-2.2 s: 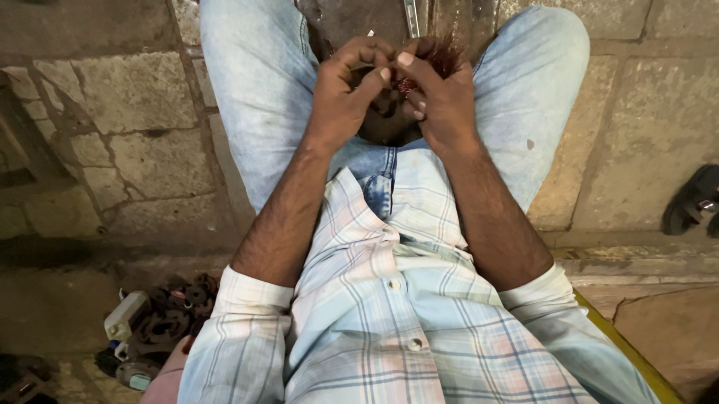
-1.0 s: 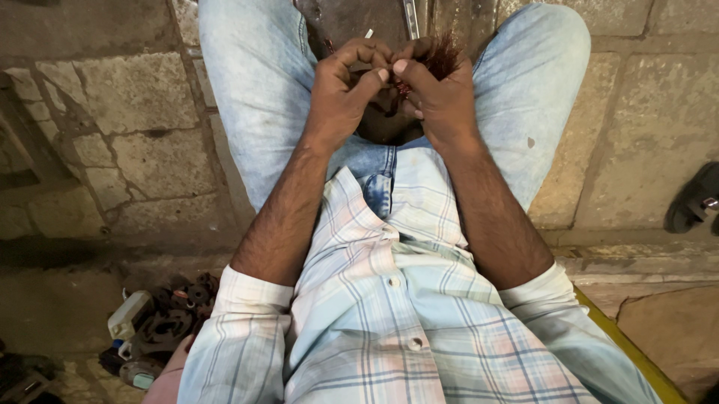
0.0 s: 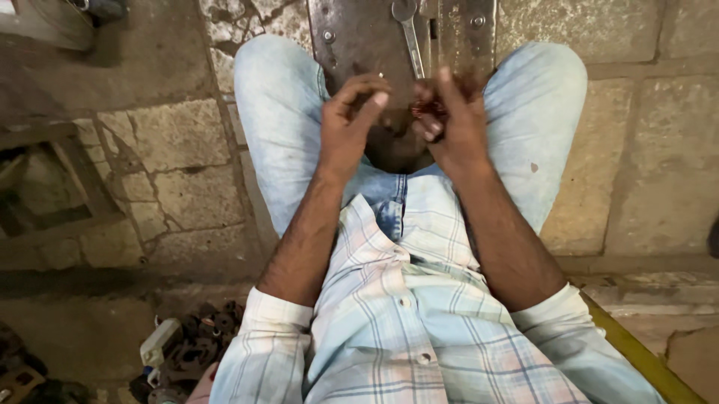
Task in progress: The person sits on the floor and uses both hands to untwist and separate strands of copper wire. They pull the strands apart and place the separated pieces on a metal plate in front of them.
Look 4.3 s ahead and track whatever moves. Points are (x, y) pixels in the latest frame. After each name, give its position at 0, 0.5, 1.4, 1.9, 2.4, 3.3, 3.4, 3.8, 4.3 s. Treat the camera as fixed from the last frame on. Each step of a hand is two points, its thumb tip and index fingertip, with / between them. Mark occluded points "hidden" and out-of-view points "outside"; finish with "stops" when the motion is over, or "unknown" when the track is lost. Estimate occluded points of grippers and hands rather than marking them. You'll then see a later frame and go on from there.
twisted copper wire bundle: (425, 109) (427, 120) (426, 125) (430, 120) (421, 98) (435, 66) (437, 61) (429, 80) (427, 83)
twisted copper wire bundle: hidden hidden hidden hidden hidden hidden outside (358, 57) (370, 91)
left hand: (381, 101)/(385, 95) (378, 98)/(393, 93) (387, 106)/(398, 110) (412, 114)/(418, 109) (388, 90)/(394, 86) unknown
right hand: (447, 77)/(443, 87) (505, 72)/(488, 106) (473, 88)/(450, 104) (466, 60)/(462, 89) (427, 83)/(427, 69) (465, 40)/(462, 36) (467, 37)/(465, 32) (447, 67)/(442, 54) (435, 90)/(440, 67)

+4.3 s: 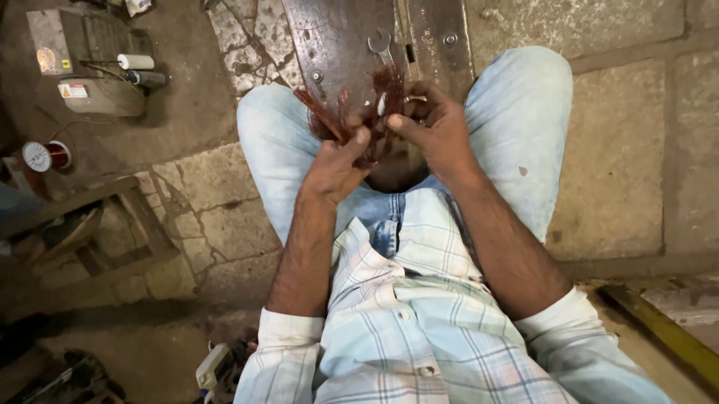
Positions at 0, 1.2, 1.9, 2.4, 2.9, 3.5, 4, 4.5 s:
twisted copper wire bundle: (388, 112) (456, 92) (417, 72) (373, 57) stops
twisted copper wire bundle: (340, 126) (341, 127) (343, 102) (388, 96) (392, 116) (404, 107) (400, 115) (399, 109)
left hand: (365, 131)/(372, 118) (329, 109)/(371, 109) (357, 121)/(349, 102) (371, 125)/(370, 106) (369, 123)/(382, 110) (367, 110)/(367, 90) (370, 115)/(376, 96) (366, 101)/(367, 82)
right hand: (394, 118)/(399, 94) (444, 90)/(443, 82) (425, 79)/(428, 65) (393, 106)/(395, 90) (391, 117)/(389, 107) (429, 80)/(425, 74) (406, 110)/(405, 102) (407, 99)/(401, 89)

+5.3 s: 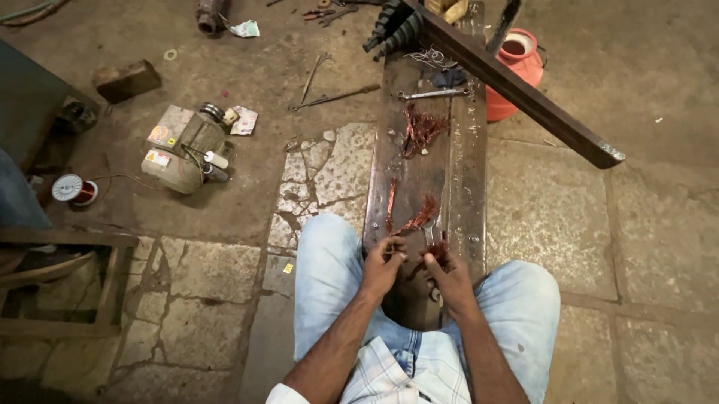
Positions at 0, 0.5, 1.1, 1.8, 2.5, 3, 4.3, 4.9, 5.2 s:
twisted copper wire bundle: (422, 261) (420, 259) (421, 259) (421, 258) (418, 262) (430, 254) (440, 265) (401, 276) (398, 275)
left hand: (402, 255)/(404, 242) (400, 252)/(402, 239) (401, 250)/(403, 239) (405, 252)/(406, 241) (400, 246)/(403, 236) (403, 243)/(405, 233) (419, 255)/(420, 250) (416, 258)/(422, 248) (410, 258)/(420, 250)
right hand: (427, 258)/(423, 252) (424, 256)/(421, 252) (424, 254)/(420, 250) (425, 256)/(423, 250) (424, 263)/(420, 255) (444, 246)/(446, 230) (452, 251)/(448, 239) (485, 246)/(459, 239) (462, 247)/(447, 244)

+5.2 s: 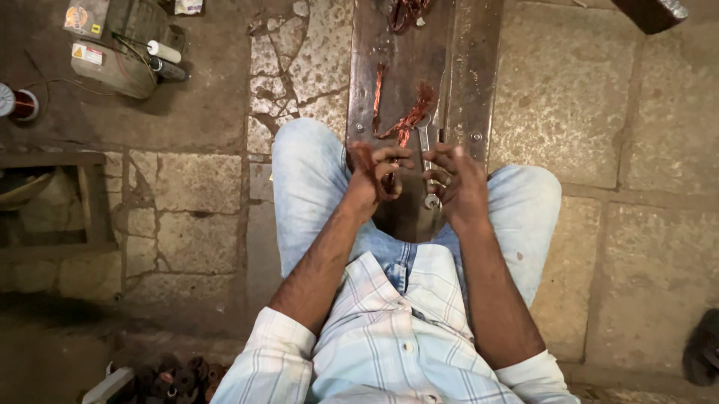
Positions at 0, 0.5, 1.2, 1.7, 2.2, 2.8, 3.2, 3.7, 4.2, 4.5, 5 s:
twisted copper wire bundle: (380, 186) (422, 198) (433, 168) (424, 165) (416, 164) (429, 157) (432, 167) (424, 159) (425, 149) stops
left hand: (394, 165)/(406, 155) (409, 181)/(422, 178) (409, 163)/(411, 144) (401, 155)/(400, 140) (409, 164)/(410, 148) (397, 159)/(363, 123) (404, 160)/(393, 135) (405, 158)/(393, 124) (399, 146)/(378, 110) (397, 150)/(376, 109) (402, 148)/(379, 119)
right hand: (458, 151)/(439, 148) (417, 199)/(404, 194) (445, 157)/(448, 141) (452, 149)/(436, 149) (437, 155)/(427, 148) (434, 150)/(431, 140) (422, 155)/(421, 150) (430, 148)/(432, 132) (428, 145)/(429, 124) (421, 150)/(417, 141) (420, 153)/(417, 143)

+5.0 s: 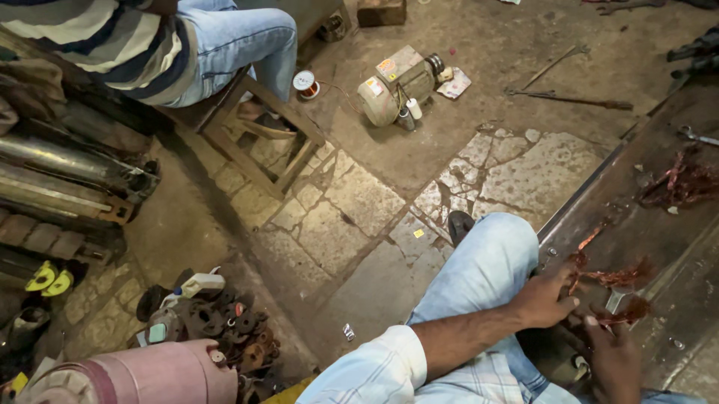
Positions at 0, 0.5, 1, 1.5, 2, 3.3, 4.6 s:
twisted copper wire bundle: (604, 277) (604, 277) (604, 277) (604, 277) (604, 277) (604, 277) (612, 294)
twisted copper wire bundle: (601, 319) (601, 328) (598, 327) (595, 328) (593, 325) (592, 331) (647, 360)
left hand: (577, 303)/(570, 263) (580, 313)/(580, 293) (580, 310)/(578, 291) (579, 316)/(582, 295) (581, 313)/(577, 295) (577, 279)/(574, 278) (579, 299)/(574, 273)
right hand: (590, 320)/(592, 309) (588, 321)/(589, 313) (586, 321)/(587, 315) (581, 323)/(583, 315) (575, 319)/(580, 316) (592, 320)/(594, 314) (654, 356)/(657, 348)

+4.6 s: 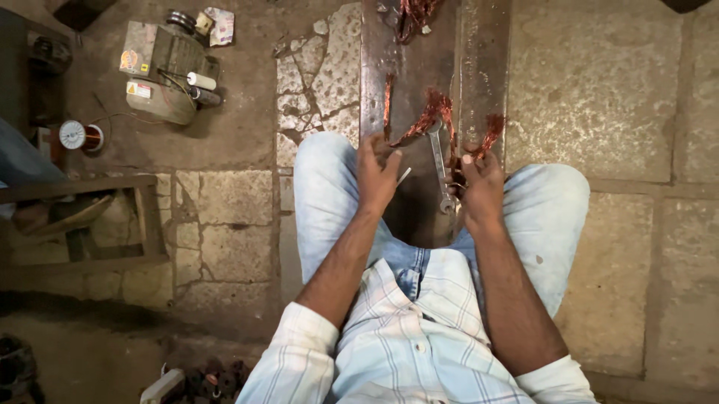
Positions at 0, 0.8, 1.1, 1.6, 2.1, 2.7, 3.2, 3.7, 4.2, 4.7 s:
twisted copper wire bundle: (411, 131) (319, 112) (304, 114) (326, 116) (274, 124) (216, 148) (222, 161) (334, 151) (369, 134) (366, 127)
twisted copper wire bundle: (464, 163) (462, 151) (453, 153) (444, 142) (442, 142) (444, 143) (444, 143) (376, 127) (301, 141) (300, 136)
left hand: (397, 153)/(381, 135) (317, 126)/(316, 111) (294, 131)/(300, 113) (308, 119)/(322, 109) (260, 132)/(263, 116) (192, 146)/(204, 139) (188, 169)/(208, 165) (312, 156)/(331, 163) (357, 144)/(369, 153) (349, 137)/(363, 145)
right hand: (465, 156)/(465, 147) (460, 150)/(460, 140) (454, 152)/(453, 143) (447, 137)/(444, 130) (444, 136)/(444, 128) (442, 137)/(441, 126) (440, 136)/(438, 134) (376, 141)/(377, 109) (299, 146)/(294, 135) (303, 138)/(295, 131)

